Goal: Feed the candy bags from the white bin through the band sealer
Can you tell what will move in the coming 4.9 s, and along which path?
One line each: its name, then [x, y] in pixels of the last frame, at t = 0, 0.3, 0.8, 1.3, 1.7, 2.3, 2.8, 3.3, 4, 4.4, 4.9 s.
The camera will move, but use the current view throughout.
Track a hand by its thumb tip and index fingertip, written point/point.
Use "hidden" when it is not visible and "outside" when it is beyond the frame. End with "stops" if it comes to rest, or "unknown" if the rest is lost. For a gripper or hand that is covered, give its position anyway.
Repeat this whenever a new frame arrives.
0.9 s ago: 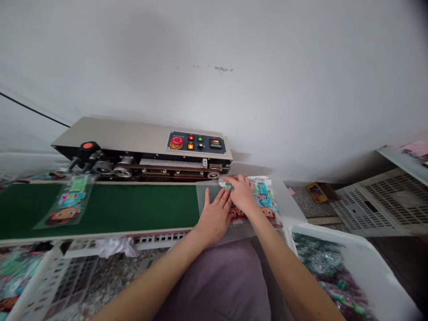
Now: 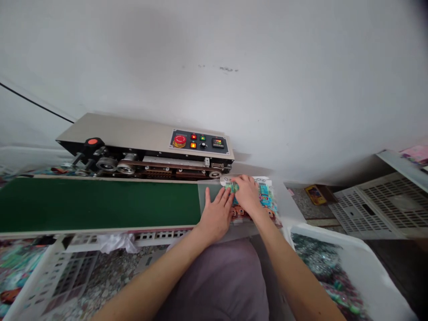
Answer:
cartoon doll candy bag: [228, 199] [224, 199] [197, 197] [127, 199] [127, 199] hidden hidden hidden hidden hidden hidden
cartoon doll candy bag: [239, 202] [240, 199] [231, 199] [231, 203] [226, 200] [182, 198] [182, 198] [182, 198] hidden hidden hidden
cartoon doll candy bag: hidden hidden hidden [249, 202] [249, 198] [241, 199] [224, 201] [171, 198] [171, 198] hidden hidden
cartoon doll candy bag: hidden hidden hidden hidden hidden [257, 199] [239, 201] [230, 202] [166, 198] stops
cartoon doll candy bag: hidden hidden hidden hidden hidden hidden hidden [245, 201] [233, 202] [203, 198] [134, 198]
cartoon doll candy bag: hidden hidden hidden hidden hidden hidden hidden hidden [244, 201] [227, 200] [214, 198]
left hand: [234, 210]/[235, 195] [231, 207]/[232, 193] [218, 203]/[217, 189] [238, 214]/[238, 198] [234, 209]/[232, 194] [229, 204]/[227, 190] [229, 210]/[231, 194] [238, 210]/[239, 196] [243, 210]/[243, 195] [228, 205]/[227, 191] [225, 206]/[223, 194]
right hand: [239, 189]/[231, 182] [249, 191]/[242, 181] [242, 191]/[236, 183] [242, 190]/[232, 184] [252, 195]/[253, 184] [254, 198]/[250, 188] [244, 201]/[242, 190] [246, 199]/[246, 188] [251, 201]/[250, 190] [238, 200]/[238, 187] [225, 193]/[228, 182]

